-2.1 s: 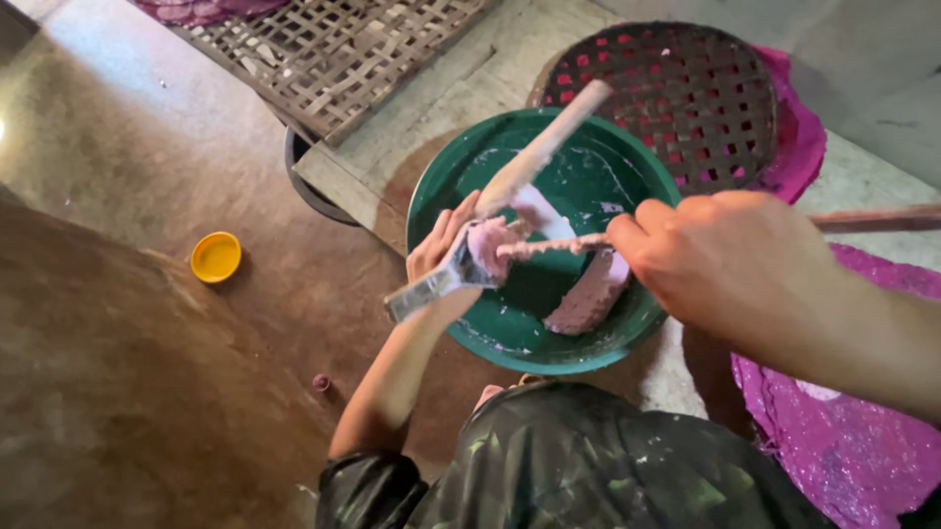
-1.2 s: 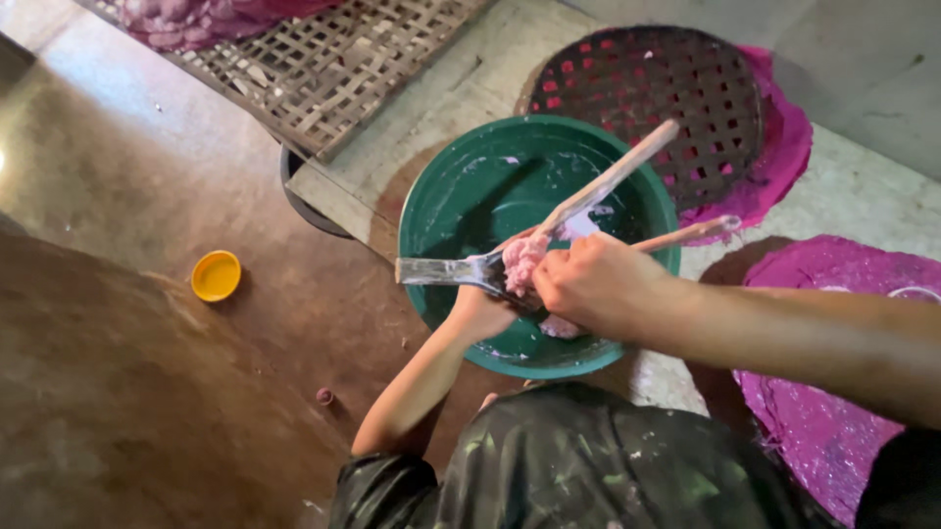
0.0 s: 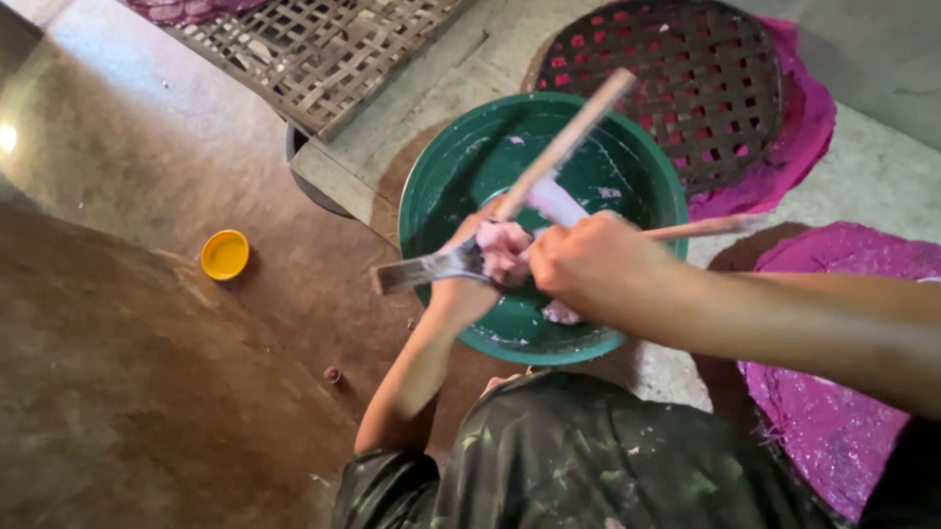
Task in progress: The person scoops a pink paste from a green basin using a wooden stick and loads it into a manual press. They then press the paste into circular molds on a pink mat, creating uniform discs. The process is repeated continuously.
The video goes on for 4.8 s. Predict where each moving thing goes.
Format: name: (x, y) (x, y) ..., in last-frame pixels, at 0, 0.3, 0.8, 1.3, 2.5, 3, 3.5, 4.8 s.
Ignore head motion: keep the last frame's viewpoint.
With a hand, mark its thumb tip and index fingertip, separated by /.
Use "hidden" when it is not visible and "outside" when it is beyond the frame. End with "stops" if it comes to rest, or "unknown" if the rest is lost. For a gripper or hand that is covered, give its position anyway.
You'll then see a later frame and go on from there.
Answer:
manual dough press: (494, 247) (451, 212) (473, 177) (469, 172) outside outside outside (907, 355)
wooden stick: (640, 238) (587, 225) (574, 246) (608, 262) (662, 216) stops
round pink mat on tray: (853, 360) (853, 360) (853, 360) (853, 360) (853, 360) (892, 366) (933, 369) (916, 363)
left hand: (511, 239)/(525, 207) (462, 192)/(434, 147) (489, 180)/(473, 138) (491, 216)/(483, 184) (919, 459)/outside (796, 227)/(797, 231) (725, 368)/(724, 346) (818, 239)/(847, 235)
right hand: (561, 271)/(562, 257) (556, 269)/(526, 181) (560, 248)/(542, 208) (607, 279)/(604, 237) outside/(930, 496) outside outside outside/(921, 456)

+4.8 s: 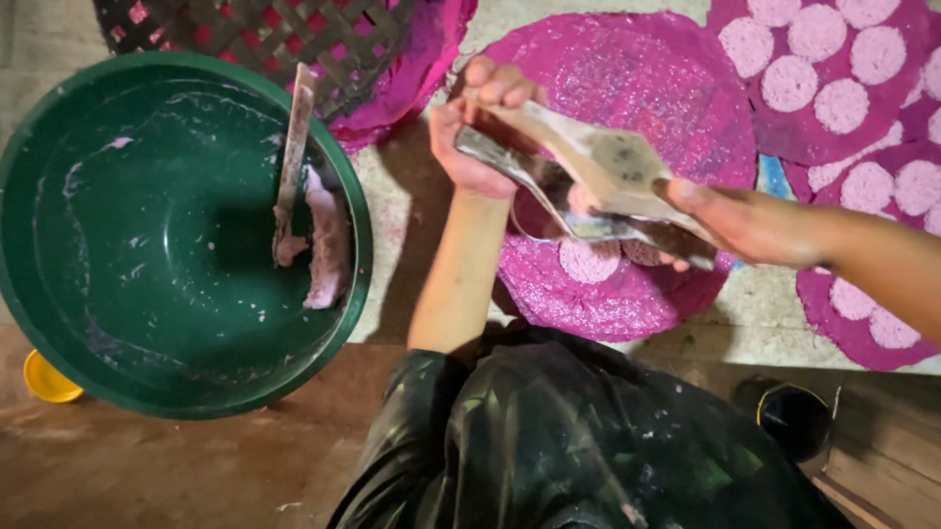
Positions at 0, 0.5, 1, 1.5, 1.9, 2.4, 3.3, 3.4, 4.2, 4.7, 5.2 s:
manual dough press: (595, 179) (570, 175) (546, 164) (553, 163) (547, 168) (692, 184) (917, 232) (910, 244) (890, 239) (634, 173) (560, 149)
white ring mold: (541, 215) (541, 215) (541, 215) (541, 215) (541, 215) (541, 215) (541, 215) (541, 215) (582, 181) (563, 188) (563, 188)
round pink mat on tray: (610, 173) (610, 173) (610, 173) (610, 173) (610, 173) (610, 173) (631, 181) (636, 182) (624, 180) stops
left hand: (452, 105)/(476, 81) (436, 118)/(462, 103) (429, 77)/(446, 83) (429, 72)/(454, 81) (412, 89)/(467, 75) (474, 209)/(436, 164) (489, 197)/(499, 181) (496, 208)/(495, 191) (566, 225)/(541, 129) (511, 54)/(595, 33) (416, 56)/(453, 86)
right hand: (673, 193)/(658, 242) (624, 189)/(651, 250) (606, 195)/(594, 216) (614, 186)/(612, 222) (607, 212)/(591, 217) (760, 273)/(676, 235) (894, 307)/(834, 248) (892, 316)/(832, 258) (889, 326)/(802, 274) (692, 203)/(658, 239) (612, 159)/(626, 205)

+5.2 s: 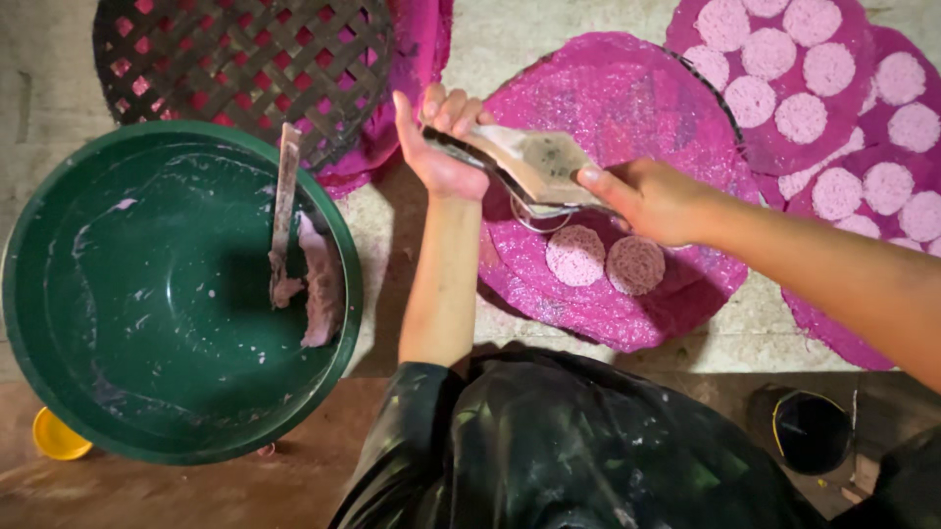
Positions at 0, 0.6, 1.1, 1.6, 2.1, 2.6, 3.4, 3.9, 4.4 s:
manual dough press: (537, 169) (539, 159) (551, 151) (533, 164) (747, 186) (638, 303) outside (66, 512) (175, 494)
wooden stick: (284, 209) (284, 209) (284, 209) (284, 209) (284, 209) (284, 209) (284, 209) (284, 209) (430, 281)
white ring mold: (543, 206) (543, 206) (543, 206) (543, 206) (538, 196) (521, 145) stops
left hand: (395, 95)/(431, 120) (411, 86)/(437, 111) (427, 82)/(453, 106) (425, 103)/(449, 95) (537, 228)/(531, 140) (643, 352)/(693, 226) outside/(262, 526) (152, 510)/(87, 502) (119, 524)/(110, 472)
right hand: (585, 174)/(606, 216) (582, 169)/(597, 189) (601, 158)/(611, 188) (597, 184)/(591, 196) (780, 274)/(695, 261) (703, 376)/(732, 317) outside/(512, 481) (195, 335)/(115, 345) (356, 375)/(355, 353)

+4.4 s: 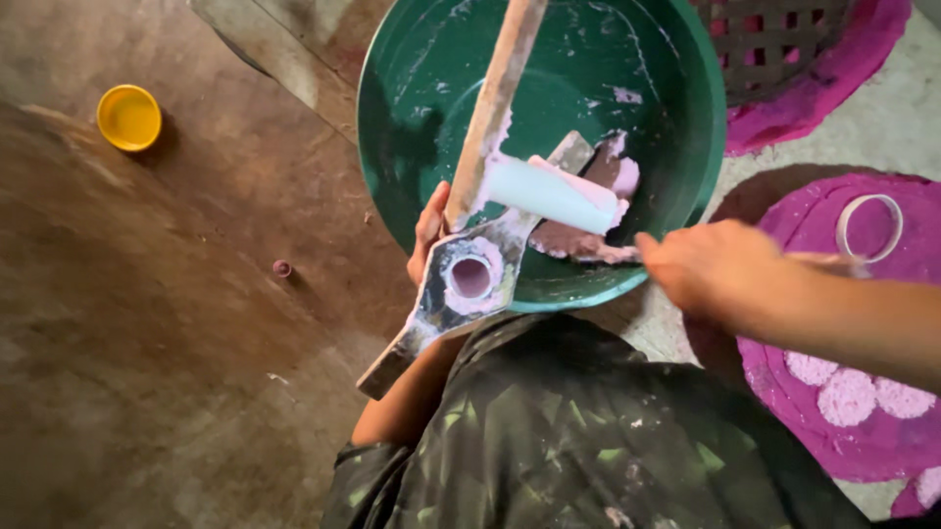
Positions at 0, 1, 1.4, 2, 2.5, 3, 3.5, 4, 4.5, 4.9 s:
manual dough press: (473, 235) (514, 199) (503, 192) (505, 190) (494, 177) (446, 144) (448, 120) (507, 182) (492, 187) (435, 154)
wooden stick: (706, 257) (664, 186) (756, 117) (723, 148) (679, 180) (597, 174) (565, 204) (642, 180) (679, 183) (699, 198)
left hand: (441, 220)/(448, 186) (545, 228)/(536, 175) (528, 211)/(515, 160) (535, 201)/(516, 141) (513, 190)/(502, 135) (475, 140)/(460, 105) (470, 129)/(447, 103) (523, 184)/(512, 130) (498, 190)/(501, 148) (464, 168)/(442, 124)
right hand: (660, 265)/(658, 252) (580, 231)/(580, 220) (698, 166)/(681, 160) (626, 197)/(624, 194) (588, 220)/(591, 206) (563, 226)/(542, 124) (551, 215)/(534, 172) (567, 216)/(577, 207) (581, 223)/(593, 207) (622, 219)/(613, 199)

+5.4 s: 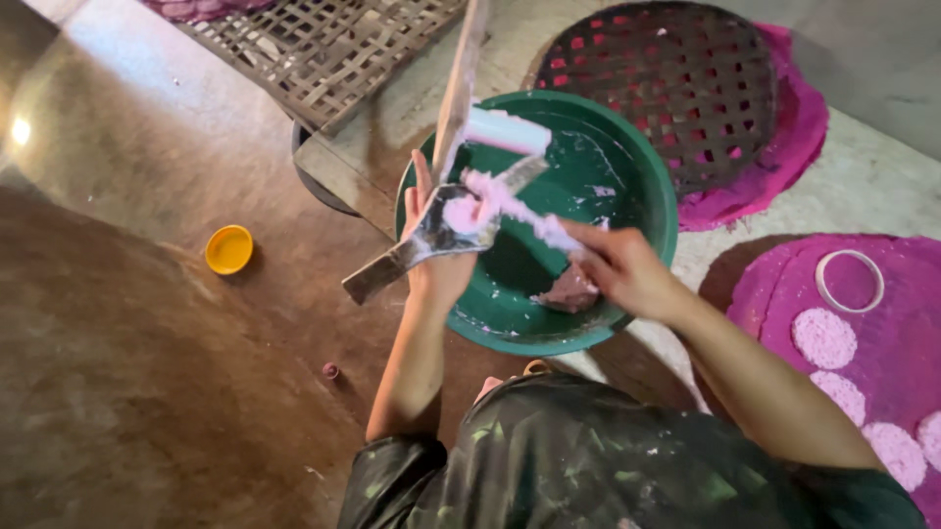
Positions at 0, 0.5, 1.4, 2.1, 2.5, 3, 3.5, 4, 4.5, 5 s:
manual dough press: (456, 198) (481, 195) (526, 202) outside outside outside (927, 314) (933, 229) (922, 234) (900, 224)
wooden stick: (588, 253) (666, 156) (651, 264) (646, 232) stops
round pink mat on tray: (860, 360) (860, 360) (860, 360) (860, 360) (860, 360) (862, 358) (888, 347) stops
left hand: (489, 215)/(419, 152) (459, 252)/(466, 217) (532, 266)/(534, 225) (892, 479)/(919, 460) outside (827, 245)/(822, 224) (899, 148)/outside (848, 129)/(868, 119) (833, 143)/(850, 143) (841, 121)/(855, 125)
right hand: (579, 256)/(555, 223) (656, 165)/(630, 124) (629, 271)/(620, 243) outside outside outside outside/(876, 382) outside/(939, 327) outside outside/(909, 318)

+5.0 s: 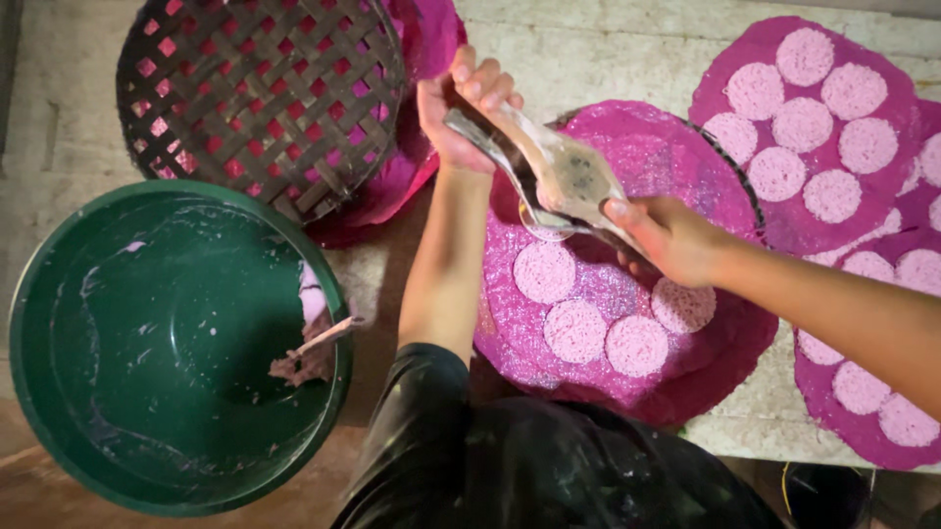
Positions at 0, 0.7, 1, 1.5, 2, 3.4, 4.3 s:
manual dough press: (559, 173) (568, 156) (675, 154) (907, 283) (725, 258) (654, 253) (770, 244)
white ring mold: (547, 216) (547, 216) (562, 196) (654, 228) (633, 276) (633, 276) (646, 283)
left hand: (446, 78)/(458, 81) (458, 62)/(484, 61) (539, 201)/(527, 131) (647, 268)/(639, 169) (627, 183)/(686, 173) (559, 150)/(583, 182) (630, 298)/(638, 222)
right hand: (611, 201)/(617, 252) (620, 192)/(611, 199) (735, 266)/(662, 224) (926, 405)/(833, 298) (773, 327)/(713, 340) (710, 274)/(710, 312) (818, 353)/(743, 327)

